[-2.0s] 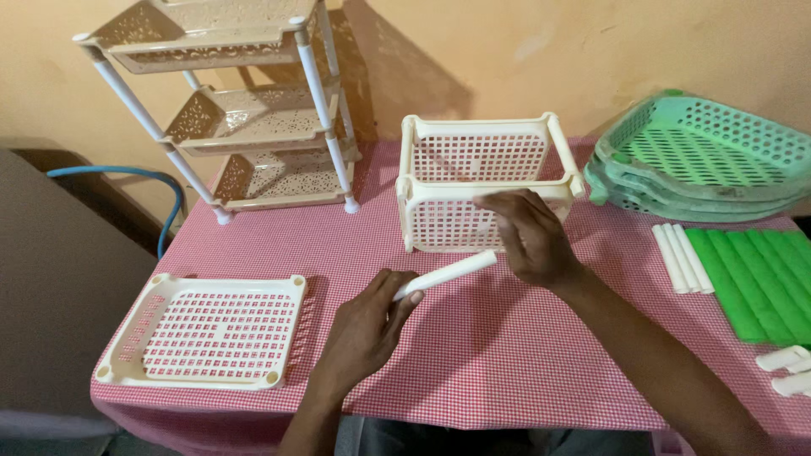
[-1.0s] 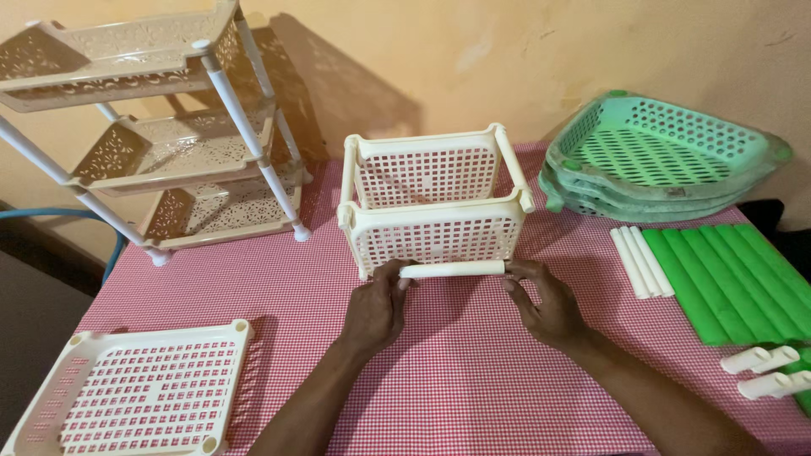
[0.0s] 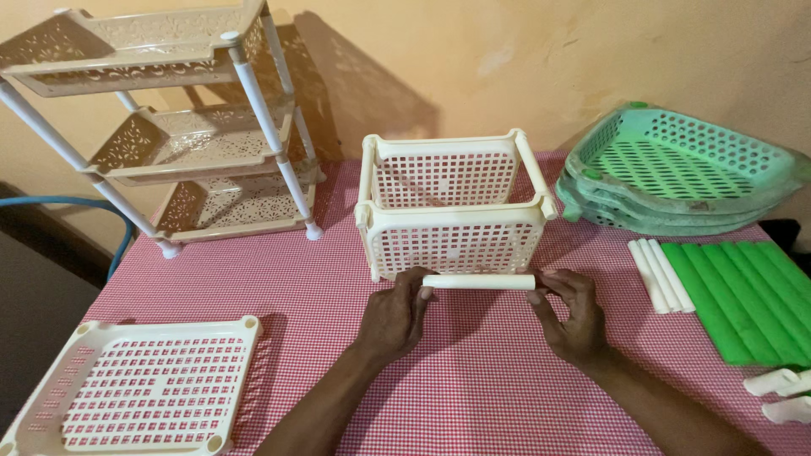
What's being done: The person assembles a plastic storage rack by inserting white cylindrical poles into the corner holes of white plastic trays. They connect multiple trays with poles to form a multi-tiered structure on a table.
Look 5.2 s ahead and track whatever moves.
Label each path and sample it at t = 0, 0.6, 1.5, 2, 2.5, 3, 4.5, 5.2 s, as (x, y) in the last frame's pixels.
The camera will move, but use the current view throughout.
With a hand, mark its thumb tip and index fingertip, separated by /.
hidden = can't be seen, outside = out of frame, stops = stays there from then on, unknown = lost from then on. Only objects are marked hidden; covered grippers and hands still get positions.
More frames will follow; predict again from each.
white plastic pole: (479, 281) (481, 287) (473, 285) (475, 285) (472, 286) (456, 295) (479, 301) (492, 334)
left hand: (427, 288)/(426, 276) (430, 294)/(423, 291) (432, 295)/(421, 279) (438, 298)/(430, 274) (436, 299)/(427, 275) (451, 308)/(417, 250) (478, 343)/(471, 282) (467, 334)/(489, 310)
right hand: (533, 293)/(549, 272) (533, 298)/(535, 274) (524, 299)/(526, 273) (525, 297)/(524, 273) (523, 302)/(521, 278) (496, 340)/(499, 315) (495, 351)/(491, 309) (519, 341)/(498, 328)

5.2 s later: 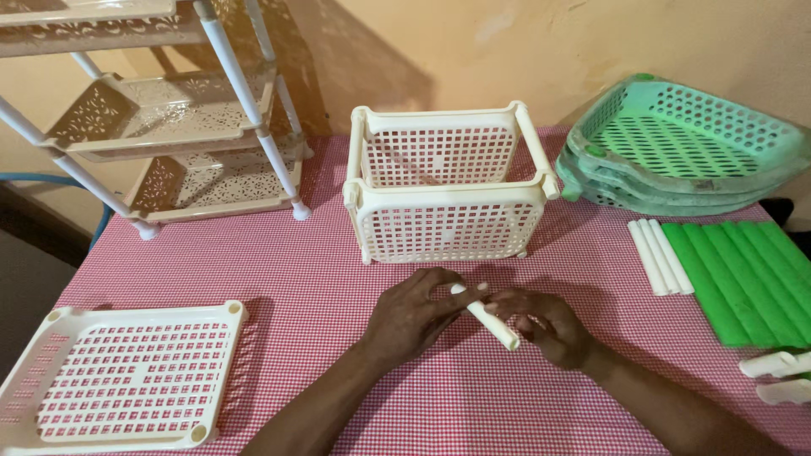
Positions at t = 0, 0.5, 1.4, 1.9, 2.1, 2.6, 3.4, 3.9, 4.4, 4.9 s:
white plastic pole: (487, 317) (474, 330) (448, 336) (467, 264) (466, 263) (465, 262) (468, 267) (467, 271) (441, 308) (454, 315)
left hand: (462, 316)/(484, 292) (472, 334)/(467, 261) (485, 347)/(464, 256) (426, 273)/(420, 258) (422, 272)/(418, 256) (417, 269)/(414, 257) (414, 265)/(414, 271) (412, 264)/(410, 283) (411, 266)/(399, 235) (457, 300)/(422, 235)
right hand: (514, 323)/(493, 311) (490, 340)/(478, 316) (493, 317)/(482, 299) (517, 280)/(513, 260) (519, 278)/(515, 257) (521, 277)/(514, 256) (519, 280)/(514, 255) (518, 280)/(512, 265) (486, 340)/(484, 315) (475, 377)/(464, 338)

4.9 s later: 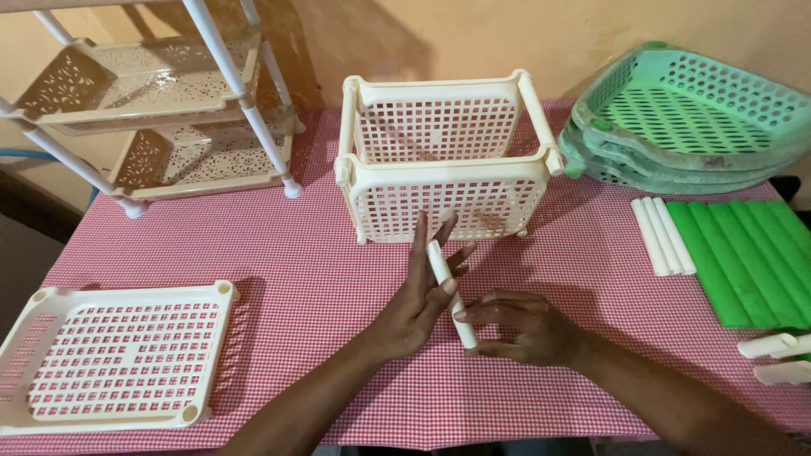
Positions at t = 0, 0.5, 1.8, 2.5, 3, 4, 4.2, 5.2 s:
white plastic pole: (451, 294) (478, 253) (473, 286) (470, 264) (472, 264) (488, 255) (473, 249) (460, 244)
left hand: (454, 278)/(419, 211) (473, 307)/(473, 247) (457, 325)/(470, 268) (470, 303)/(456, 234) (471, 305)/(458, 237) (442, 285)/(446, 264) (427, 269)/(419, 251) (408, 254)/(400, 242)
right hand: (471, 355)/(460, 316) (482, 321)/(484, 285) (488, 302)/(481, 266) (486, 311)/(481, 257) (485, 314)/(484, 249) (520, 266)/(539, 217) (526, 262)/(532, 224) (517, 269)/(519, 230)

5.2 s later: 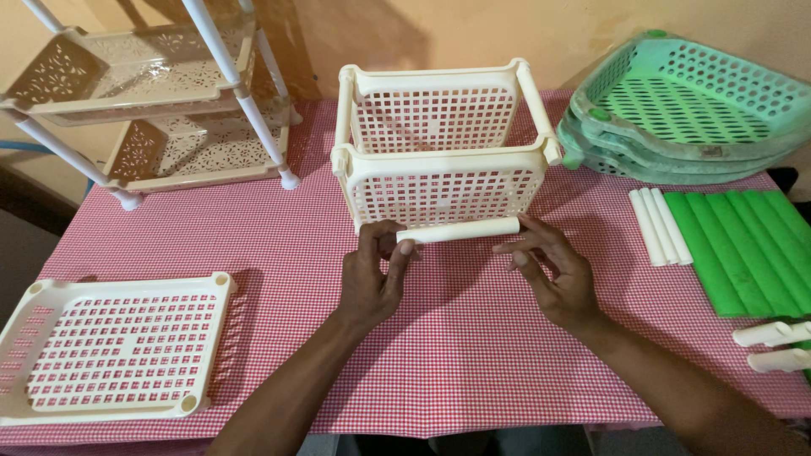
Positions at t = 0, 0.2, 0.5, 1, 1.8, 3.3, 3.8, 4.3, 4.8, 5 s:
white plastic pole: (459, 231) (460, 232) (445, 250) (482, 258) (483, 263) (471, 262) (478, 264) (488, 283) (478, 271) (479, 273)
left hand: (406, 241)/(398, 229) (407, 242)/(400, 232) (405, 238)/(389, 218) (467, 294)/(465, 243) (460, 285)/(468, 254) (469, 297)/(461, 224) (467, 299)/(468, 235) (461, 288)/(481, 263) (473, 295)/(467, 231) (474, 300)/(468, 233)
right hand: (517, 256)/(519, 217) (519, 256)/(521, 217) (498, 281)/(496, 263) (481, 309)/(474, 262) (505, 295)/(481, 276) (480, 302)/(484, 227) (483, 299)/(482, 243) (511, 286)/(485, 268) (490, 294)/(487, 268) (489, 297)/(485, 264)

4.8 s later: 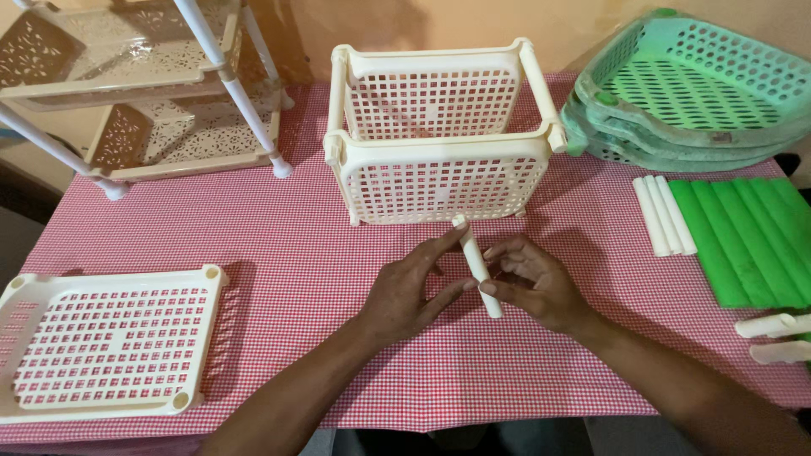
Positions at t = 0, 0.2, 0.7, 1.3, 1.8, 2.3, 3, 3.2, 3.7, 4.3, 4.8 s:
white plastic pole: (476, 265) (478, 267) (479, 267) (469, 271) (547, 262) (627, 215) (625, 213) (630, 216) (625, 212) (621, 208) (621, 215)
left hand: (472, 290)/(465, 224) (473, 295)/(466, 227) (474, 293)/(459, 217) (471, 290)/(457, 214) (560, 302)/(545, 208) (652, 276)/(633, 205) (647, 261)/(625, 201) (656, 265)/(637, 205) (640, 250)/(633, 205) (644, 249)/(629, 207) (669, 251)/(660, 193)
right hand: (489, 288)/(486, 262) (488, 291)/(484, 257) (491, 284)/(483, 252) (485, 281)/(467, 263) (565, 268)/(543, 258) (644, 227)/(635, 203) (634, 218)/(633, 203) (651, 220)/(648, 189) (666, 258)/(661, 230) (662, 253)/(654, 227) (682, 247)/(684, 202)

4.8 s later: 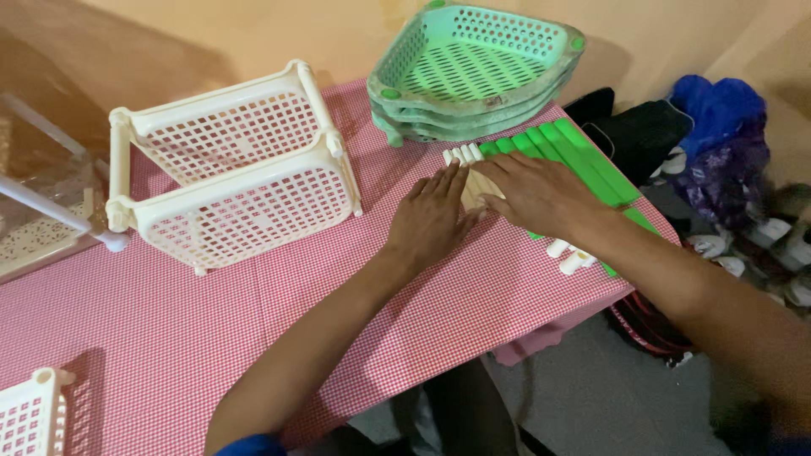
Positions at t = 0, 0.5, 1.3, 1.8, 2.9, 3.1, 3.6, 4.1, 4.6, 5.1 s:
cream two-tier plastic rack: (231, 170) (231, 170) (237, 183) (244, 263) (252, 283) (256, 279) (265, 273) (260, 275) (246, 283) (248, 271)
left hand: (482, 212)/(460, 163) (323, 249)/(277, 193) (172, 260)/(80, 220) (156, 375)/(62, 320) (57, 336)/(129, 320) (68, 327)/(138, 324) (88, 312)/(153, 302) (68, 327)/(150, 305) outside/(29, 403) (305, 284)/(321, 241)
right hand: (486, 206)/(477, 166) (333, 265)/(313, 205) (233, 243)/(194, 195) (241, 338)/(192, 293) (96, 411)/(81, 345) (102, 411)/(90, 344) (105, 409)/(102, 337) (94, 406)/(66, 351) (168, 406)/(126, 353) (345, 286)/(378, 235)

